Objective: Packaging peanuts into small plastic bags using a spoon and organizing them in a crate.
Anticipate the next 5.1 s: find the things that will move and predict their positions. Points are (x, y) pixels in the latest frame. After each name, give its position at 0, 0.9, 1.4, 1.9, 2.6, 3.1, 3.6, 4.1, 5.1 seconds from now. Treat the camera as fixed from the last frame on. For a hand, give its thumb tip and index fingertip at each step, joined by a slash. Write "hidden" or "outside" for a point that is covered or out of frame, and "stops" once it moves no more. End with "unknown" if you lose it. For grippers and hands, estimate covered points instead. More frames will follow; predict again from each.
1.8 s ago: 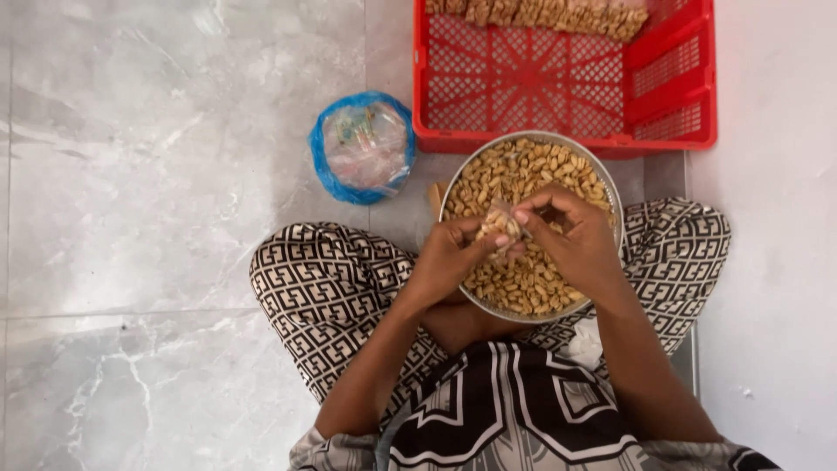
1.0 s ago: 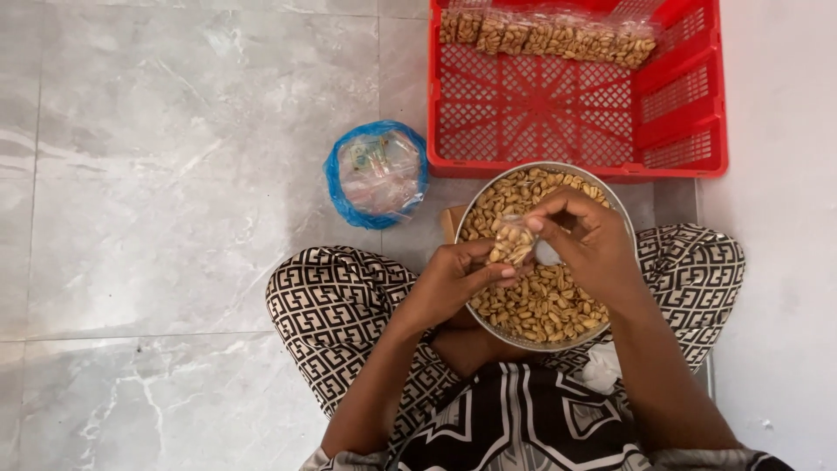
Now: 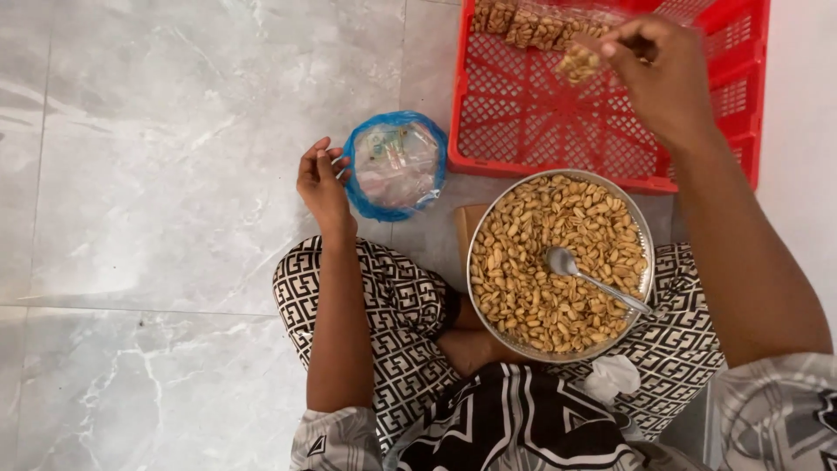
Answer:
small clear zip bag: hidden hidden hidden hidden hidden hidden (576, 309) (596, 341) (580, 344)
left hand: (322, 152)/(329, 140) (313, 141)/(320, 132) (317, 137)/(323, 129) (307, 138)/(313, 128) (442, 250)/(438, 221) (427, 232)/(425, 227) (563, 331)/(554, 321) (605, 378)/(612, 382) (588, 387)/(596, 370)

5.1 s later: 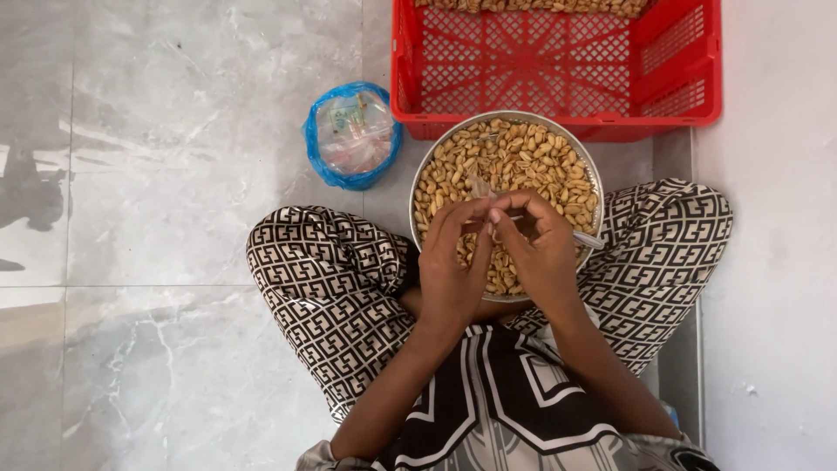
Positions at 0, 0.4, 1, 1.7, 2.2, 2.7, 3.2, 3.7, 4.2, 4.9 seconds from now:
small clear zip bag: (481, 190) (486, 182) (483, 184) (471, 208) (477, 210) (466, 207) (476, 211) (477, 208) (485, 216) (478, 212)
left hand: (490, 224)/(486, 200) (481, 220)/(479, 195) (477, 216)/(471, 197) (493, 223)/(482, 224) (497, 228)/(488, 222) (481, 221)/(479, 216) (490, 226)/(483, 227) (480, 212)/(475, 229) (476, 201)/(469, 191) (494, 228)/(468, 182)
right hand: (493, 211)/(489, 210) (488, 211)/(492, 205) (487, 218)/(484, 211) (491, 224)/(490, 218) (501, 219)/(499, 219) (485, 233)/(483, 215) (502, 221)/(495, 211) (499, 230)/(489, 220) (506, 222)/(495, 222) (506, 216)/(497, 212)

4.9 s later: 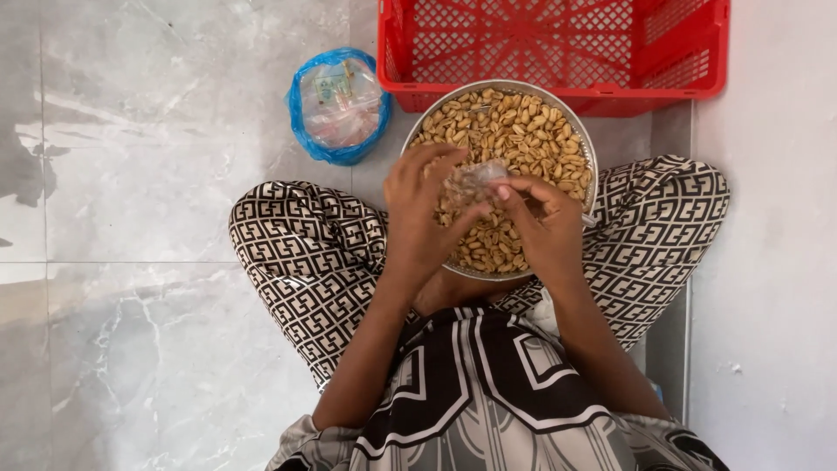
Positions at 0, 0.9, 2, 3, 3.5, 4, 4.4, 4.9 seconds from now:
small clear zip bag: (473, 183) (483, 185) (466, 199) stops
metal spoon: (586, 218) (586, 218) (570, 196) (556, 183) (528, 182) (539, 183) (533, 193) (532, 191)
left hand: (489, 200)/(464, 150) (496, 198)/(489, 162) (490, 212)/(467, 174) stops
right hand: (502, 188)/(493, 185) (501, 197)/(493, 190) (606, 176)/(594, 184) (618, 168)/(586, 174) (597, 180)/(569, 175) (571, 181)/(555, 175) (575, 179)/(556, 179) (593, 184)/(572, 174)

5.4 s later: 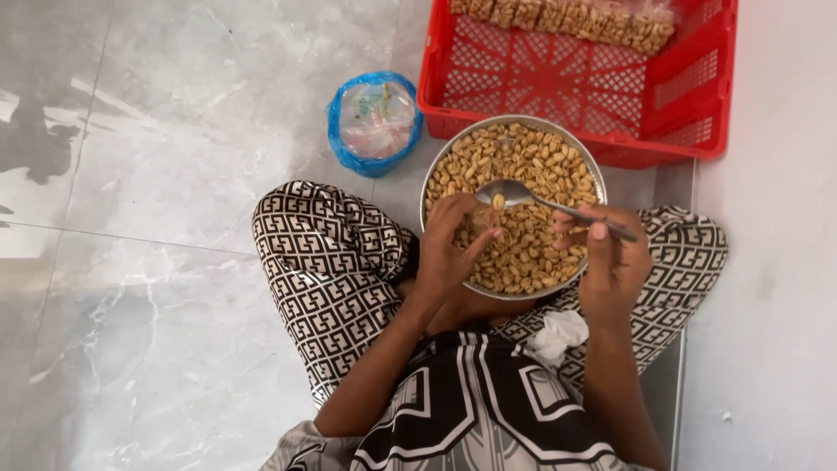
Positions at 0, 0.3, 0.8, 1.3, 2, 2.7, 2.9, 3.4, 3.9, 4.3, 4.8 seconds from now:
small clear zip bag: (481, 220) (480, 218) (484, 204) (494, 208) (489, 213) (496, 218) (498, 215) (520, 220) (524, 217) (505, 217) (493, 196)
metal spoon: (552, 205) (547, 207) (616, 187) (560, 211) (572, 196) (576, 210) (599, 195) (591, 209) (570, 203) (661, 176) (542, 220)
left hand: (500, 231)/(481, 206) (500, 228)/(488, 203) (503, 223)/(483, 169) (509, 217)/(497, 182) (507, 219)/(498, 188) (511, 227)/(507, 186) (514, 225)/(508, 183) (516, 218)/(530, 192) (514, 215)/(532, 194) (488, 200)/(513, 181) (498, 201)/(485, 155)
right hand: (602, 223)/(581, 211) (603, 226)/(581, 214) (666, 193)/(644, 185) (598, 203)/(570, 203) (629, 208)/(602, 200) (560, 224)/(556, 214) (598, 197)/(586, 198) (555, 204)/(552, 204) (548, 197)/(539, 202) (656, 178)/(630, 182) (547, 217)/(551, 207)

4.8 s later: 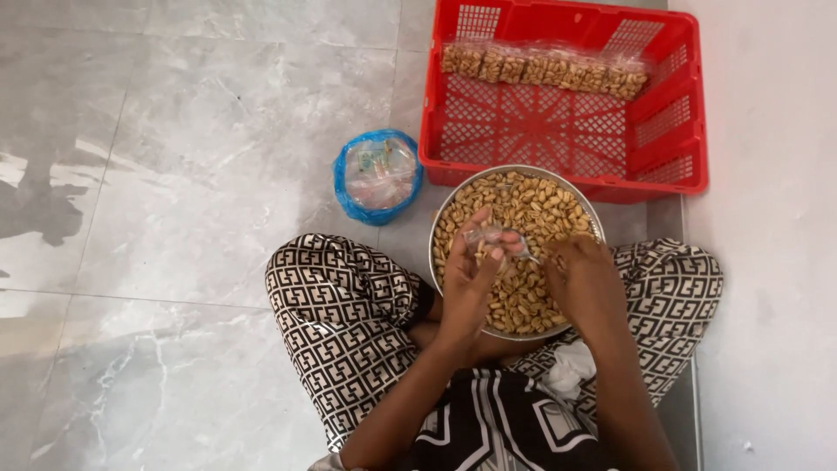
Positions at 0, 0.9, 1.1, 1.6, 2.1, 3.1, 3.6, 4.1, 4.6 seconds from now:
small clear zip bag: (494, 245) (511, 241) (512, 238) (517, 240) (515, 241) (520, 237) (523, 238) (526, 243) (530, 250)
left hand: (499, 249)/(484, 207) (522, 254)/(514, 236) (517, 253)/(509, 234) (521, 253)/(513, 231) (516, 254)/(509, 236) (524, 248)/(514, 223) (524, 248)/(521, 236) (525, 254)/(521, 232) (528, 260)/(526, 236)
right hand: (546, 259)/(548, 249) (515, 255)/(516, 241) (521, 254)/(520, 245) (521, 250)/(523, 247) (513, 256)/(520, 246) (530, 240)/(525, 227) (525, 248)/(526, 255) (533, 248)/(530, 245) (540, 260)/(539, 237)

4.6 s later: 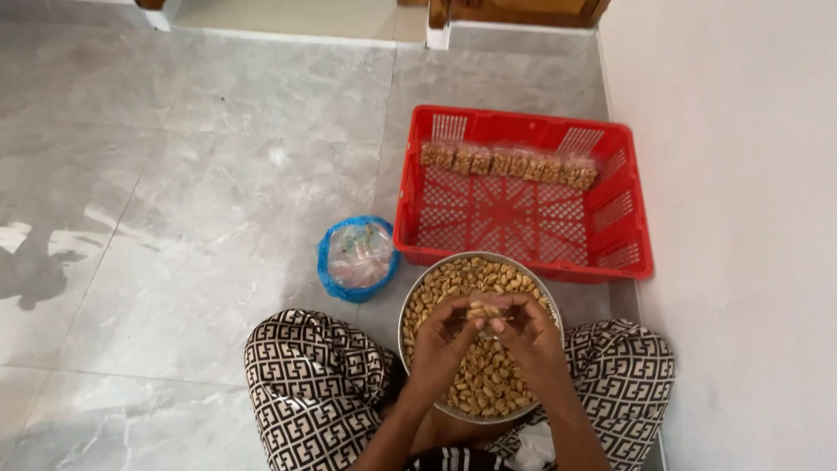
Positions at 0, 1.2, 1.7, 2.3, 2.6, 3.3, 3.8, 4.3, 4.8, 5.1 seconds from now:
small clear zip bag: (485, 314) (483, 342) (475, 344) (470, 319) (476, 322) (480, 324) (487, 312) (491, 323) (488, 319) (479, 317)
left hand: (483, 324)/(481, 302) (472, 335)/(474, 330) (467, 331)/(475, 337) (453, 302)/(455, 301) (473, 321)/(470, 304) (485, 342)/(476, 318) (478, 330)/(474, 312) (488, 336)/(486, 325) (483, 338)/(479, 319) (481, 337)/(472, 314)
right hand: (493, 324)/(494, 303) (497, 335)/(497, 332) (483, 329)/(479, 337) (481, 336)/(474, 341) (478, 335)/(471, 361) (483, 332)/(474, 355) (488, 335)/(486, 320) (500, 331)/(496, 329) (492, 333)/(493, 327) (492, 337)/(497, 319)

